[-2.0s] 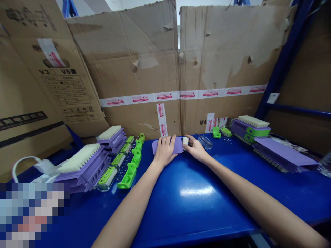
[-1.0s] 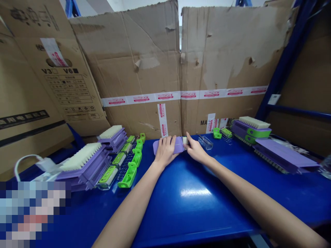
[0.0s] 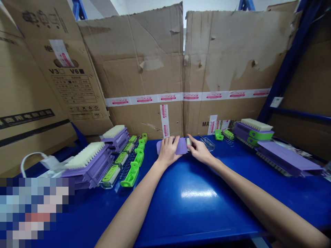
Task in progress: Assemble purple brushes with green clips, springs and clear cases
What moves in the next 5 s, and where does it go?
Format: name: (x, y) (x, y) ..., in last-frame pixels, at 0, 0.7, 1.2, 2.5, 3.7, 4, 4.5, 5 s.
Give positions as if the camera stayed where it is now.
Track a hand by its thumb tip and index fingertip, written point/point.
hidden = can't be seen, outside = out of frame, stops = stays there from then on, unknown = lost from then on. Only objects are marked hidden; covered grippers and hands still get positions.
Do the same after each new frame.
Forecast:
small white brush insert: (189, 143) (188, 144) (188, 145) (187, 146) (181, 141) (181, 141) (187, 147) (189, 147)
clear plastic case: (208, 144) (208, 144) (208, 144) (208, 144) (205, 142) (193, 144) (190, 147) (189, 149)
left hand: (183, 152)/(179, 137) (183, 153)/(180, 138) (179, 150)/(180, 138) (177, 148)/(181, 139) (174, 147)/(174, 133) (174, 146)/(174, 133) (177, 151)/(182, 138) (177, 151)/(183, 141)
right hand: (188, 146)/(186, 134) (182, 148)/(185, 140) (190, 137)/(184, 139) (188, 138)/(182, 144) (205, 146)/(206, 139) (192, 143)/(194, 130) (187, 143)/(190, 131) (184, 148)/(186, 135)

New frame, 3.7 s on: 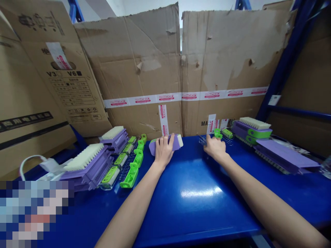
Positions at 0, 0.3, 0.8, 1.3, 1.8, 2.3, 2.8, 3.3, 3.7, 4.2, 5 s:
purple brush with green end clip: (165, 145) (165, 145) (169, 147) (171, 148) (171, 149) (172, 150) (172, 148) (173, 140) (176, 142) (179, 144) (181, 149)
small white brush insert: (180, 141) (180, 141) (186, 146) (188, 147) (188, 148) (189, 148) (188, 146) (171, 131) (174, 129) (168, 134) hidden
clear plastic case: (204, 141) (191, 144) (189, 147) (188, 148) (189, 150) (189, 150) (189, 146) (171, 131) (174, 129) (168, 135) hidden
left hand: (173, 147)/(173, 134) (173, 146)/(173, 133) (176, 151)/(181, 138) (176, 151)/(182, 141) (181, 154)/(183, 142) (183, 155)/(184, 141) (181, 152)/(181, 137) (177, 142)/(166, 129) (173, 140)/(167, 131) (171, 139)/(161, 133) (170, 144)/(168, 143)
right hand: (204, 145)/(205, 138) (191, 143)/(193, 130) (185, 143)/(189, 131) (183, 148)/(185, 135) (184, 146)/(185, 137) (184, 145)/(185, 137) (190, 137)/(187, 136) (181, 147)/(180, 138) (181, 149)/(181, 135) (184, 144)/(187, 132) (183, 147)/(183, 137)

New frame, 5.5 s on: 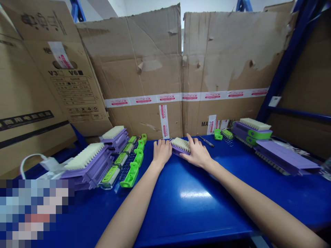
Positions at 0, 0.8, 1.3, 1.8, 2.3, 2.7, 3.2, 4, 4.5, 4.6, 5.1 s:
purple brush with green end clip: (182, 147) (184, 146) (183, 144) (182, 142) (181, 142) (182, 142) (184, 141) (184, 144) (186, 145) (184, 145) (182, 144)
purple brush body: (285, 158) (285, 158) (285, 158) (285, 158) (285, 158) (285, 158) (285, 158) (285, 158) (276, 154) (265, 155) (223, 158)
left hand: (170, 144)/(168, 144) (175, 147)/(176, 139) (173, 149)/(177, 139) (172, 149)/(176, 137) (170, 150)/(176, 141) (170, 150)/(177, 140) (171, 149)/(176, 137) (172, 149)/(178, 140) (191, 160)/(187, 146) (190, 158)/(184, 146) (191, 155)/(183, 144)
right hand: (181, 154)/(187, 134) (183, 151)/(191, 135) (187, 151)/(190, 132) (190, 150)/(178, 138) (190, 154)/(178, 138) (189, 143)/(189, 132) (191, 146)/(180, 139) (193, 145)/(190, 137) (267, 147)/(276, 147) unknown

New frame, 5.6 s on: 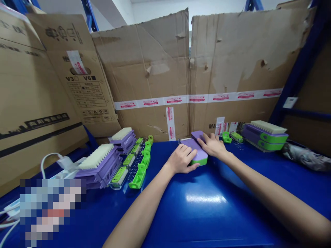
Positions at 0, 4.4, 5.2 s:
purple brush with green end clip: (194, 152) hidden (308, 173)
clear plastic case: (185, 141) hidden (278, 151)
left hand: (199, 164)/(196, 153) (179, 147)/(179, 140) (179, 147)/(179, 140)

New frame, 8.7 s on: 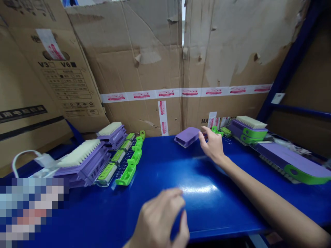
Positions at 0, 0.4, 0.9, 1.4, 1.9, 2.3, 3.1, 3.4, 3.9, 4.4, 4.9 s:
purple brush body: (187, 136) (188, 138) (180, 141) (176, 136) (172, 135) (172, 134) (172, 135) (172, 133) stops
right hand: (199, 134)/(200, 128) (196, 138)/(195, 132) (193, 142)/(193, 132) (191, 147)/(188, 136) (205, 142)/(204, 135) (203, 144)/(202, 136) (205, 142)/(205, 135) (206, 142)/(205, 135) (208, 139)/(207, 133) (217, 139)/(215, 132) (217, 138)/(215, 132)

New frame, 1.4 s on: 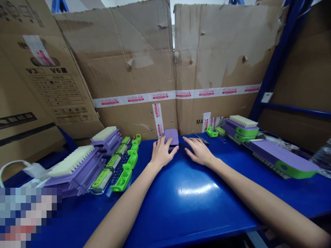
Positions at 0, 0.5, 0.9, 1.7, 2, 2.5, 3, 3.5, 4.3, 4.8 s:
green plastic clip: (212, 132) (212, 132) (212, 132) (212, 132) (212, 132) (212, 132) (209, 131) (208, 132) (204, 133) (203, 133)
left hand: (176, 146)/(171, 137) (171, 146)/(168, 139) (168, 145)/(168, 139) (164, 146)/(166, 138) (169, 149)/(169, 140) (172, 151)/(171, 141) (173, 151)/(171, 143) (171, 151)/(170, 146) stops
right hand: (186, 148)/(183, 138) (200, 143)/(199, 136) (199, 145)/(197, 137) (201, 143)/(200, 135) (201, 143)/(200, 135) (203, 140)/(202, 134) (211, 139)/(210, 133) (212, 139)/(209, 133) (210, 138)/(207, 133) (209, 139)/(206, 133)

